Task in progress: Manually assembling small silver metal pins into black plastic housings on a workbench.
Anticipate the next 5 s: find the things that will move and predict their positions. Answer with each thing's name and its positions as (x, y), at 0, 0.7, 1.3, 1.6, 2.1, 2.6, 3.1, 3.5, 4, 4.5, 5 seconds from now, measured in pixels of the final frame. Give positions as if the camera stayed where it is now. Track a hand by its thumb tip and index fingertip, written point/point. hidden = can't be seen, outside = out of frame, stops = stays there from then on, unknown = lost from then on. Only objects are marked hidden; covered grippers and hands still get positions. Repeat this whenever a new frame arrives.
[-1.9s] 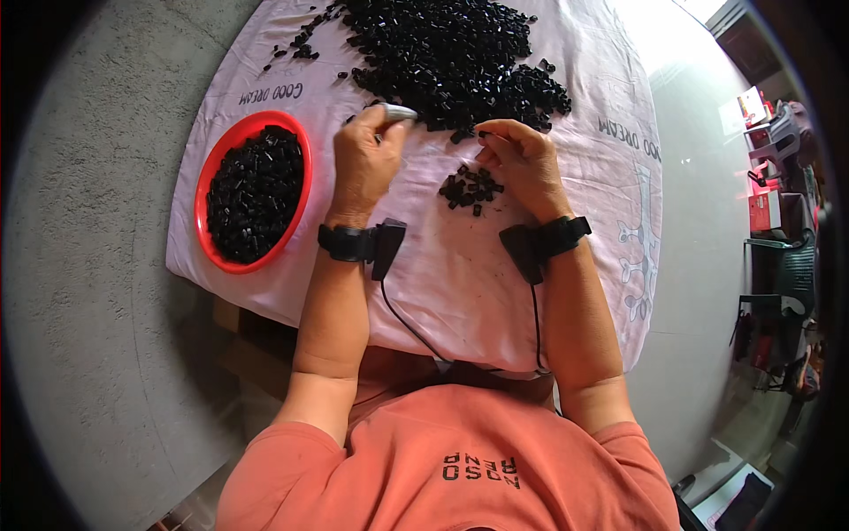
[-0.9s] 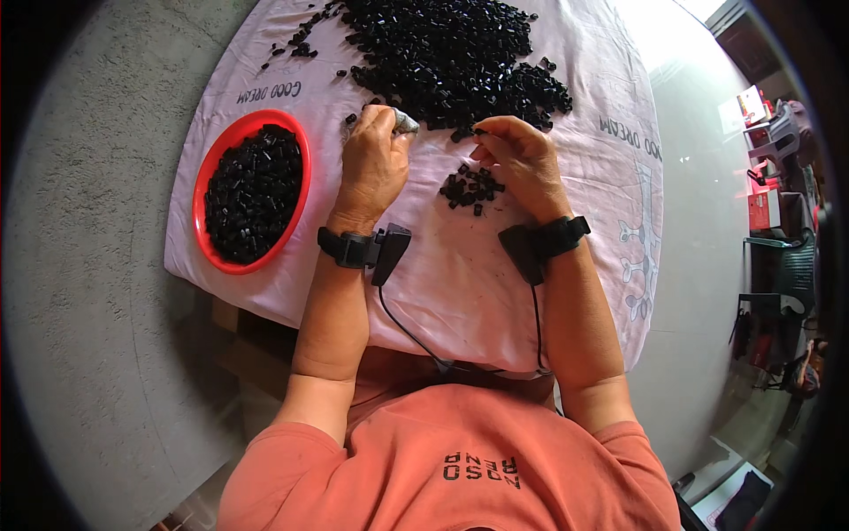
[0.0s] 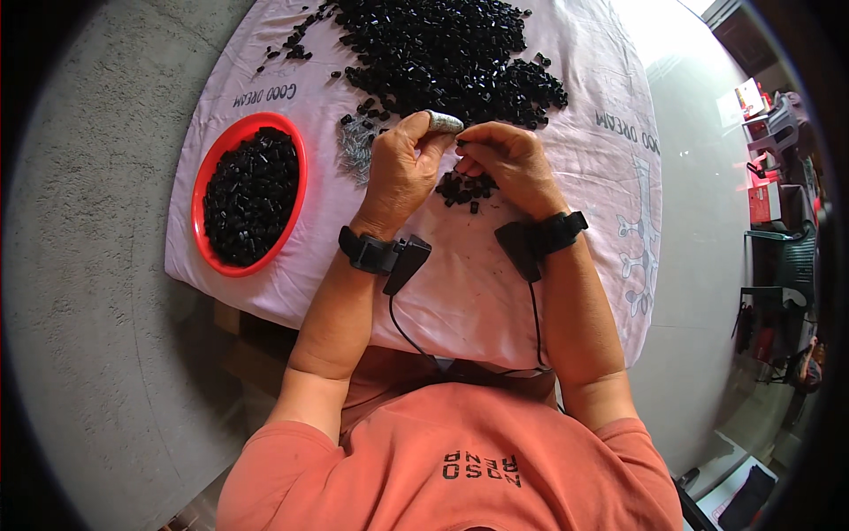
small black plastic insert: (460, 142) (461, 142) (461, 143) (461, 142) (459, 143) (460, 143) (461, 143) (464, 139) (471, 131) (484, 123) (475, 127)
silver metal pin: (455, 139) (456, 141) (457, 142) hidden hidden hidden (457, 142) (461, 137) (467, 131) (479, 126) (470, 131)
left hand: (451, 133)/(451, 127) (455, 137)/(453, 131) (454, 135)/(451, 127) (457, 136)/(459, 123) (454, 135)/(459, 121) (452, 138)/(449, 136) (448, 135)/(442, 135) (450, 137)/(449, 132) (442, 129)/(445, 115) (433, 142)/(442, 125) (441, 152)/(442, 133)
right hand: (464, 148)/(455, 139) (463, 148)/(457, 145) (464, 147)/(456, 143) (463, 146)/(456, 145) (463, 147)/(458, 147) (462, 144)/(458, 145) (466, 140)/(455, 140) (464, 144)/(455, 140) (476, 133)/(468, 134) (489, 124)/(480, 124) (482, 127)/(475, 127)

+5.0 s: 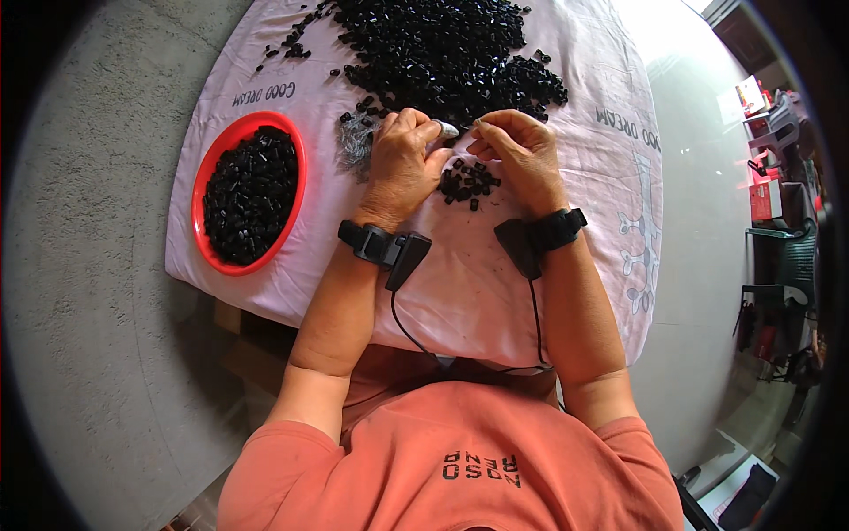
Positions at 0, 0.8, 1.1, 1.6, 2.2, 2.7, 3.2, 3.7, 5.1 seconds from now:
small black plastic insert: (475, 125) (469, 129) (469, 130) (460, 138) (461, 138) (461, 138) (464, 139) hidden hidden
black plastic housing: hidden (437, 161) (438, 157) (448, 134) (453, 138) (459, 131) stops
silver metal pin: (470, 129) (465, 129) (465, 129) (456, 140) (458, 142) hidden hidden hidden hidden
left hand: (441, 150)/(442, 131) (426, 141)/(426, 133) (432, 156)/(430, 149) (440, 132)/(444, 130) (451, 144)/(457, 135) (448, 133)/(458, 122) (450, 134)/(459, 128) (450, 131)/(451, 128) (455, 145)/(458, 122)
right hand: (481, 125)/(474, 125) (471, 130)/(466, 131) (471, 131)/(466, 132) (463, 141)/(461, 142) (464, 140)/(460, 139) (465, 139)/(460, 139) (467, 138)/(462, 138) (465, 141)/(457, 133) (463, 139)/(467, 123)

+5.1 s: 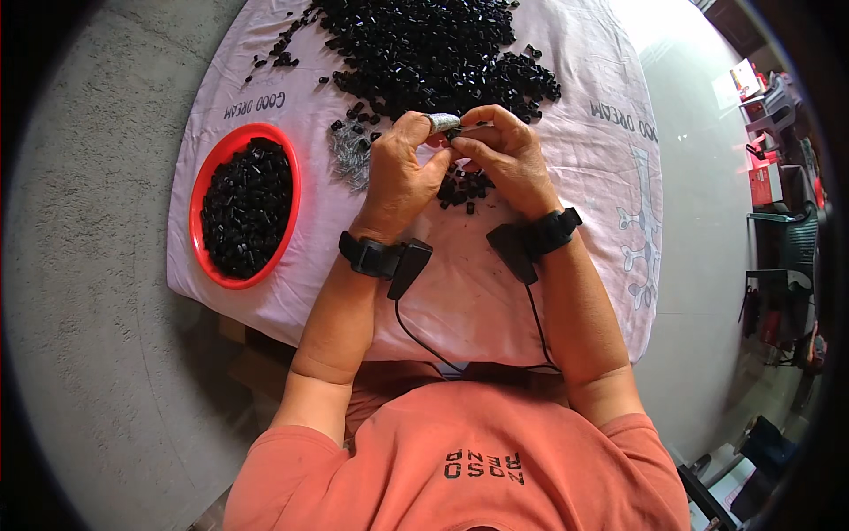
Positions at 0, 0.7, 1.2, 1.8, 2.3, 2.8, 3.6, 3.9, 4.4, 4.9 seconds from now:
black plastic housing: (451, 135) (448, 138) (447, 138) (444, 136) (444, 141) (426, 128) hidden hidden hidden hidden
left hand: (448, 147)/(449, 124) (447, 147)/(448, 124) (446, 151)/(450, 126) (447, 147)/(446, 129) (450, 144)/(453, 129) (431, 133)/(428, 115) (305, 147)/(298, 141) (363, 132)/(356, 126) (390, 142)/(387, 129) (417, 142)/(415, 133)
right hand: (456, 141)/(460, 124) (456, 140)/(459, 123) (454, 143)/(460, 126) (462, 133)/(462, 121) (458, 135)/(459, 128) (474, 120)/(470, 119) (453, 164)/(444, 153) (453, 157)/(449, 148) stops

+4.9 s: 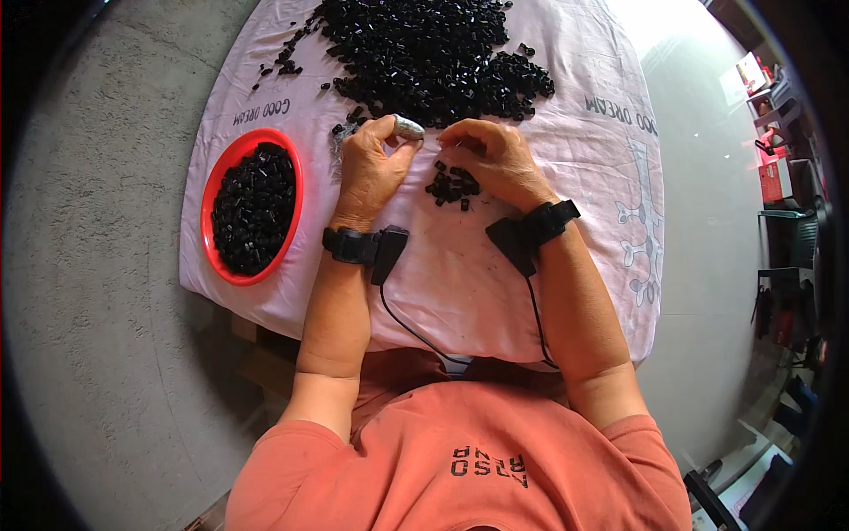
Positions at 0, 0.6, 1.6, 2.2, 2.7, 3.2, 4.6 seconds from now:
left hand: (415, 142)/(413, 134) (393, 119)/(391, 109) (389, 128)/(391, 115) (394, 154)/(392, 148) (419, 132)/(422, 126) (409, 130)/(411, 119) (427, 135)/(427, 119)
right hand: (449, 156)/(444, 142) (455, 146)/(451, 134) (454, 141)/(452, 131) (455, 141)/(452, 131) (452, 143)/(448, 134) (453, 145)/(447, 135) (456, 139)/(449, 132)

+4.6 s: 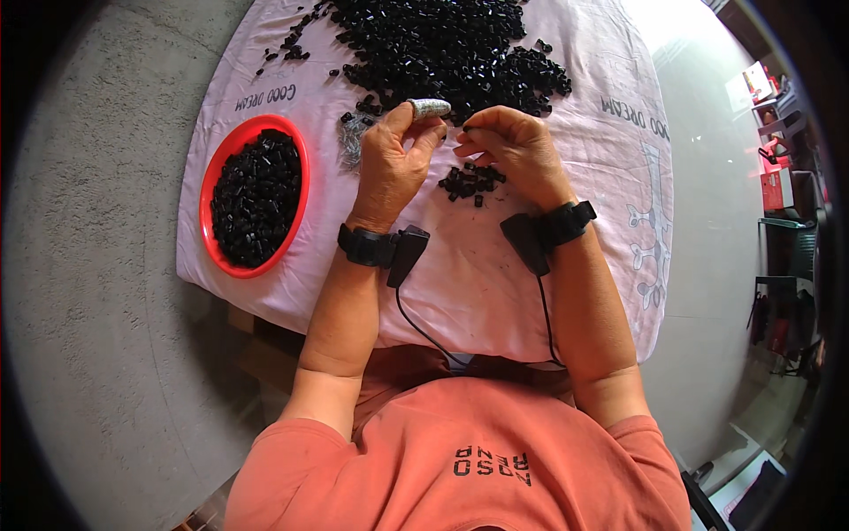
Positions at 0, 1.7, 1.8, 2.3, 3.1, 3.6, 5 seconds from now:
black plastic housing: hidden hidden hidden (439, 134) (443, 131) (452, 132) (456, 136)
left hand: (441, 127)/(441, 110) (448, 132)/(453, 119) (448, 133)/(454, 120) (426, 123)/(428, 111) (437, 127)/(443, 128) (445, 128)/(451, 120) (450, 133)/(452, 127)

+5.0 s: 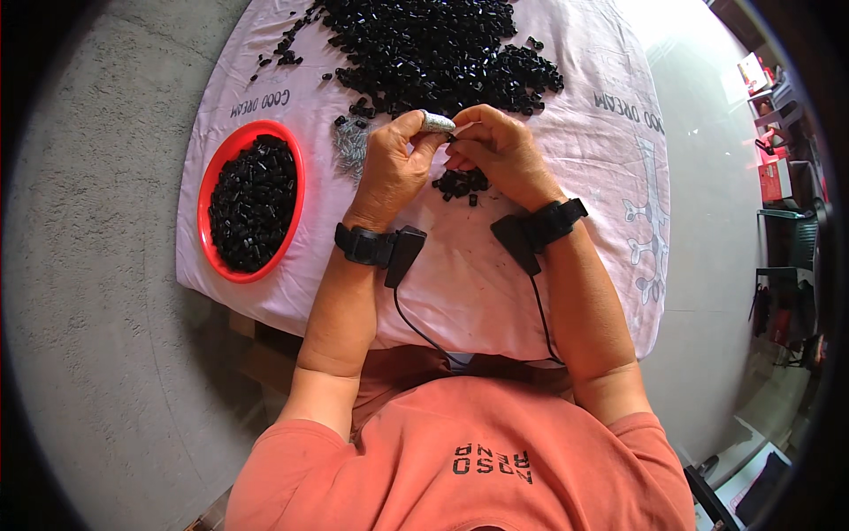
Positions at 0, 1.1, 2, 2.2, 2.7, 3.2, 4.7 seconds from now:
black plastic housing: (450, 137) (452, 138) (442, 128) (320, 111) hidden hidden hidden
small black plastic insert: hidden hidden hidden hidden (439, 180) (452, 146) (458, 132)
left hand: (443, 134)/(445, 128) (453, 148)/(463, 122) (444, 134)/(443, 116) (331, 113)/(318, 102) (287, 127)/(286, 118) (381, 137)/(376, 130) (400, 133)/(398, 127)
right hand: (456, 143)/(452, 129) (459, 144)/(448, 111) (465, 134)/(451, 122) (464, 134)/(453, 119) (453, 184)/(445, 171) (457, 150)/(456, 146) (459, 138)/(457, 133)

